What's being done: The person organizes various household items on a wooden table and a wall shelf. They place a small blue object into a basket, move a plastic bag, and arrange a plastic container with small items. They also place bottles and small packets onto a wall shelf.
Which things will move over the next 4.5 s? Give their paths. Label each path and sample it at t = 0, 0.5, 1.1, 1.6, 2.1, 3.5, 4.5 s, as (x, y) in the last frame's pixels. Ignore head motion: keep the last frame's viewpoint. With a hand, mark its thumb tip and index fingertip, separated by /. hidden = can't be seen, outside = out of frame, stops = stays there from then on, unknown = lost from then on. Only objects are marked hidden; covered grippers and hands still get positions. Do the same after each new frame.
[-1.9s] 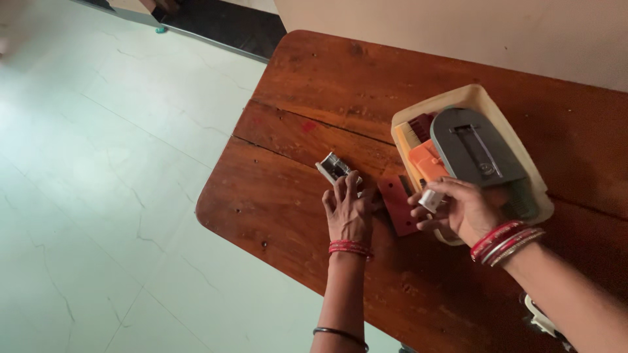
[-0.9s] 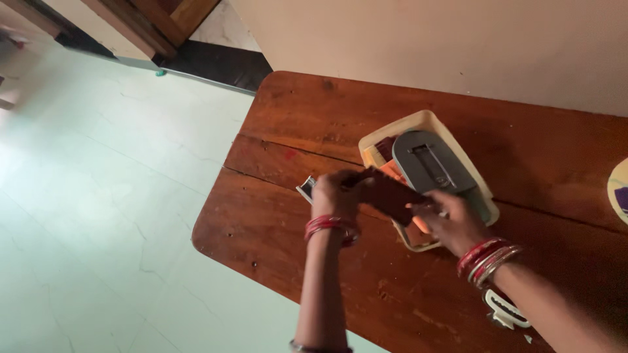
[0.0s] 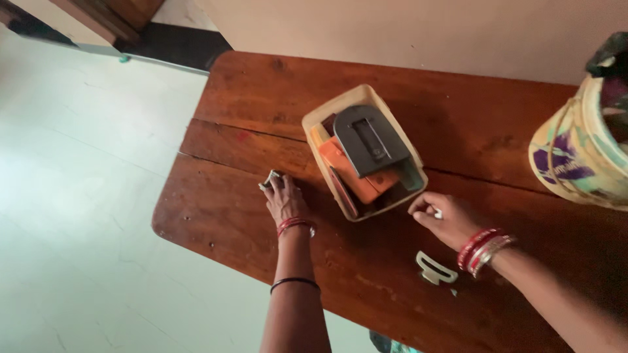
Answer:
white and black socket piece: (273, 181) (279, 205) (287, 201) (486, 86) outside hidden hidden
small white plastic piece: (437, 213) (440, 232) (438, 220) (581, 98) outside hidden hidden
left hand: (298, 189)/(289, 178) (317, 216)/(300, 203) (298, 201)/(293, 197) (464, 98)/(454, 76) outside (624, 78)/(615, 75) outside
right hand: (409, 214)/(410, 211) (414, 242)/(427, 232) (411, 225)/(415, 230) (590, 57)/(555, 62) outside outside outside

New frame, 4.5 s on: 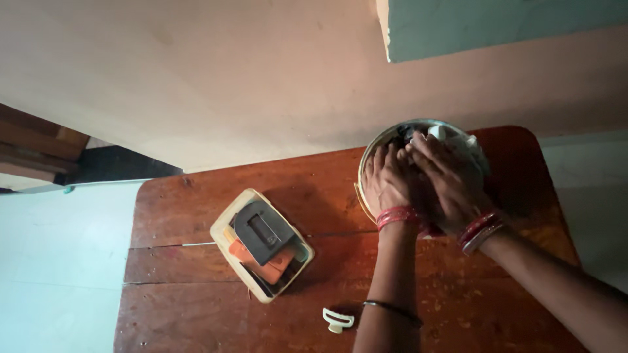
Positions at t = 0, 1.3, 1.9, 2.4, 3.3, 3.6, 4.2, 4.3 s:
cream plastic container with items: (262, 245) (262, 245) (265, 239) (272, 233) (268, 221) (261, 185) (79, 221) hidden
left hand: (401, 154)/(392, 145) (354, 173)/(361, 165) (302, 260)/(297, 243) (258, 261)/(257, 265) (250, 257)/(257, 263) (237, 228)/(232, 230) (107, 284)/(49, 229) outside
right hand: (411, 187)/(411, 146) (376, 235)/(368, 205) (353, 315)/(342, 291) (350, 312)/(341, 274) (352, 300)/(310, 263) (316, 288)/(248, 270) outside unknown

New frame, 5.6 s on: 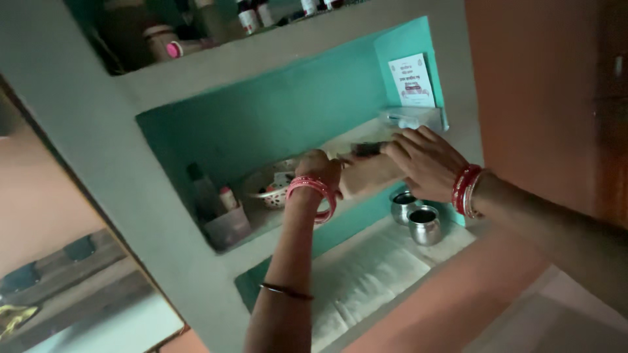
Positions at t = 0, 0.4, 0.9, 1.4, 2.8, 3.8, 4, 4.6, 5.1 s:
cream plastic container with items: (365, 167) (365, 153) (351, 140) (351, 148) (391, 154) stops
small medicine bottle with white cap: (309, 6) (309, 6) (309, 6) (309, 6) (309, 6) outside outside (343, 10) (331, 21)
left hand: (343, 170)/(326, 172) (343, 152)/(338, 157) (356, 157)/(343, 144) (349, 151)/(340, 146) (291, 30)/(284, 21) outside outside (336, 7)/(333, 8) (327, 23)/(328, 14)
right hand: (410, 176)/(388, 151) (400, 157)/(379, 132) (375, 147)/(363, 130) (373, 154)/(359, 136) (345, 86)/(329, 48) (357, 38)/(349, 35) (370, 5)/outside (355, 15)/(365, 19) (358, 1)/(354, 7)

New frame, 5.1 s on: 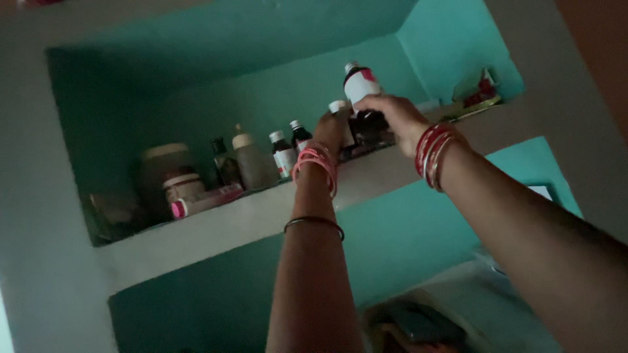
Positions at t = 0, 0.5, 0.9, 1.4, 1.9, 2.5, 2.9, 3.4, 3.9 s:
large syrup bottle with pink and white label: (365, 98) (351, 112) (348, 129) (342, 121) (341, 118) (344, 120) (347, 121) (346, 128) (338, 129)
baby feeding bottle: (250, 161) (250, 161) (250, 161) (250, 161) (250, 161) (250, 161) (250, 161) (248, 165) (223, 190)
left hand: (344, 122)/(347, 111) (342, 128)/(342, 119) (324, 153)/(315, 127) (312, 171)/(306, 137) (307, 128)/(283, 120) (331, 141)/(299, 129) (302, 150)/(297, 145) (302, 177)/(298, 174) (263, 171)/(248, 164)
right hand: (359, 104)/(362, 109) (351, 130)/(344, 129) (350, 155)/(359, 148) (345, 151)/(350, 136) (347, 148)/(352, 133) (347, 149)/(350, 134) (348, 149)/(353, 134) (347, 157)/(351, 140) (341, 158)/(347, 143)

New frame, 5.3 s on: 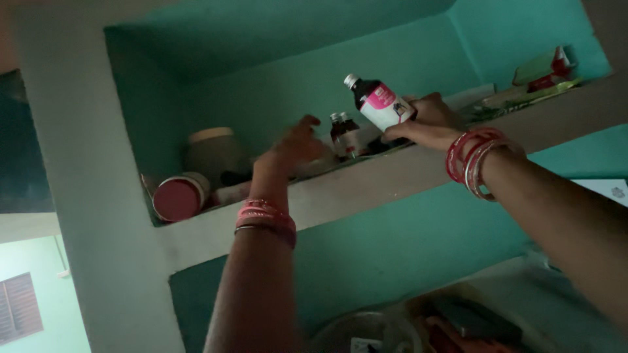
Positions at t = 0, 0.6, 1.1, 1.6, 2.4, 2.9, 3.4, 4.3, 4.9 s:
large syrup bottle with pink and white label: (383, 107) (384, 108) (384, 104) (384, 107) (384, 112) (372, 104) (370, 122) (370, 115) (366, 115)
baby feeding bottle: (309, 162) (315, 147) (313, 139) (324, 140) (320, 138) (320, 138) (320, 138) (370, 147) (317, 89)
dark green glass bottle: (235, 177) (235, 177) (235, 177) (235, 177) (235, 177) (247, 172) (256, 167) (252, 160) (252, 160)
left hand: (321, 147)/(317, 123) (307, 145)/(286, 120) (317, 117)/(286, 93) (332, 114)/(313, 112) (322, 127)/(297, 108) (243, 162)/(233, 158) (245, 131)/(241, 133) (358, 125)/(347, 109) (334, 91)/(298, 48)
right hand: (385, 140)/(394, 124) (389, 143)/(400, 128) (390, 140)/(403, 128) (386, 142)/(399, 128) (385, 145)/(399, 132) (377, 139)/(383, 121) (371, 156)/(383, 139) (377, 139)/(389, 129) (368, 149)/(384, 133)

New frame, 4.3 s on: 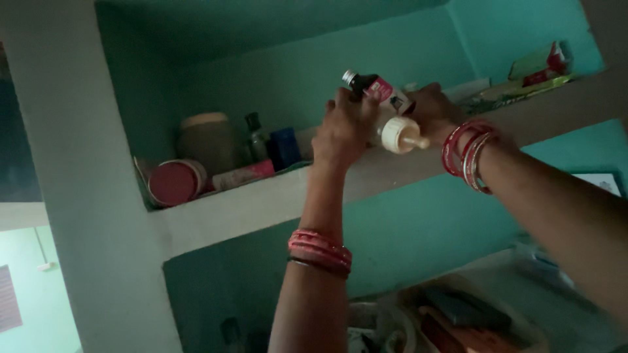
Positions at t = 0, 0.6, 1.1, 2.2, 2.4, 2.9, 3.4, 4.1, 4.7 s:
baby feeding bottle: (388, 129) (338, 63) (308, 138) (303, 133) stops
pink and white tube: (242, 176) (242, 176) (242, 176) (242, 176) (242, 176) (242, 176) (242, 176) (252, 177) (224, 129)
left hand: (373, 106)/(360, 90) (352, 68)/(314, 21) (313, 125)/(275, 98) (299, 136)/(289, 135) (302, 138)/(294, 139) (301, 141)/(289, 142) (279, 141)/(275, 137) (259, 178)/(257, 171) (265, 139)/(262, 129)
right hand: (391, 121)/(402, 112) (383, 132)/(398, 115) (383, 137)/(402, 121) (381, 136)/(397, 112) (383, 137)/(398, 114) (382, 139)/(398, 114) (386, 132)/(406, 107) (381, 136)/(394, 103) (382, 135)/(399, 109)

